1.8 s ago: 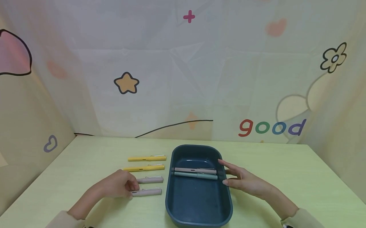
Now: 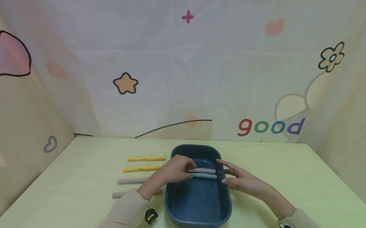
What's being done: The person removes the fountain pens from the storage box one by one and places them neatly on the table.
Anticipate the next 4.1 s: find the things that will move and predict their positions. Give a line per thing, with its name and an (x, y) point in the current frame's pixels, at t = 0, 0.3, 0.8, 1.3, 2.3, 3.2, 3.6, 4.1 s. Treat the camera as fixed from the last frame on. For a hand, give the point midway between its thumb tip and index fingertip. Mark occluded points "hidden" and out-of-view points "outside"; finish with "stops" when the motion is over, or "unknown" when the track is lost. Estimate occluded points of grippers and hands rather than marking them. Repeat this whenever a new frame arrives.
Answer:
teal fountain pen: (196, 175) (196, 175) (196, 177) (197, 180) (184, 169) (148, 177) (137, 187) (133, 201)
left hand: (195, 168) (195, 169) (194, 171) (192, 175) (181, 166) (149, 175) (139, 184) (135, 197)

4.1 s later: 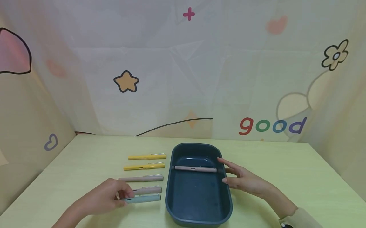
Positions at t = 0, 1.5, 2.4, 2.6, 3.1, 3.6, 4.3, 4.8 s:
teal fountain pen: (134, 200) (136, 208) stops
left hand: (136, 195) (137, 204) (156, 182) (167, 174) (188, 162) (198, 161) (197, 165) (196, 166)

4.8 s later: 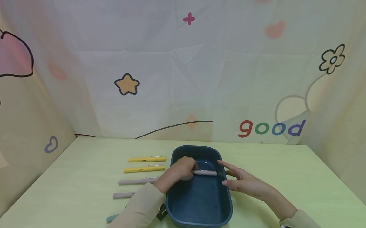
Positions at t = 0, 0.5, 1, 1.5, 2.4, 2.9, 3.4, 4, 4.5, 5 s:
teal fountain pen: (112, 218) (112, 218) (112, 218) (112, 218) (112, 218) (112, 218) (112, 218) (112, 218) (112, 218) (135, 212)
pale pink fountain pen: (196, 172) (198, 166) (184, 164) (151, 179) (134, 223) outside stops
left hand: (196, 168) (196, 163) (182, 161) (152, 178) (135, 219) (139, 227) outside outside (136, 225) (129, 212)

